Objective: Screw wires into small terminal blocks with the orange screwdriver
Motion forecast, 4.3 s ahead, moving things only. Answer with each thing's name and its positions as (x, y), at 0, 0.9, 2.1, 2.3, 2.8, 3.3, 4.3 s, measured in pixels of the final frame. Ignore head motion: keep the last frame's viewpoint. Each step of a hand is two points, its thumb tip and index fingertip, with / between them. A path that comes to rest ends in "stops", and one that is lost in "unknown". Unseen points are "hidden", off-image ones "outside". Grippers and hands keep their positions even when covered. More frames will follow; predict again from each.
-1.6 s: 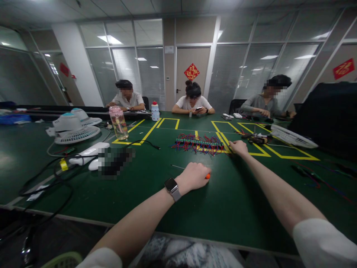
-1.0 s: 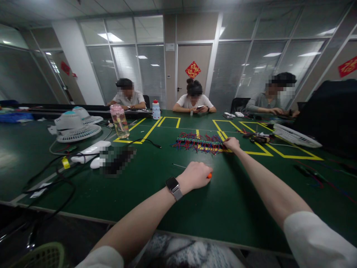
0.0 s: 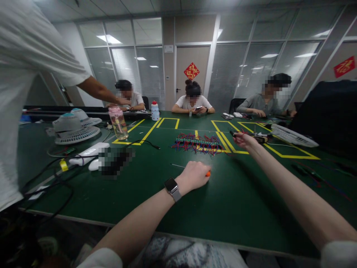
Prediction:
orange screwdriver: (197, 171) (192, 151) (198, 158) (198, 158) (202, 161) (201, 161) (201, 159)
small terminal block with wires: (237, 136) (197, 178) stops
left hand: (210, 175)/(207, 175) (196, 138)/(191, 133) (204, 145)/(199, 141) (204, 146)/(199, 141) (209, 149)/(211, 145) (208, 148)/(210, 148) (204, 142)/(210, 139)
right hand: (230, 132)/(231, 132) (204, 180)/(198, 180) (204, 180)/(200, 176) (204, 180)/(200, 176) (200, 179)/(199, 178) stops

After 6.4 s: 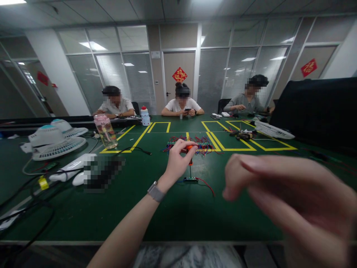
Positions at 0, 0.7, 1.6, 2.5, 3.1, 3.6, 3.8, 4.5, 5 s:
left hand: (195, 147)/(198, 146) (195, 148)/(200, 142) (194, 146)/(196, 143) (195, 148)/(196, 142) (190, 145)/(195, 136) (194, 148)/(195, 141) (192, 146)/(195, 139) (194, 147)/(194, 142) (188, 144)/(195, 137)
right hand: (226, 180)/(214, 166) (193, 185)/(192, 179) (193, 181)/(191, 179) stops

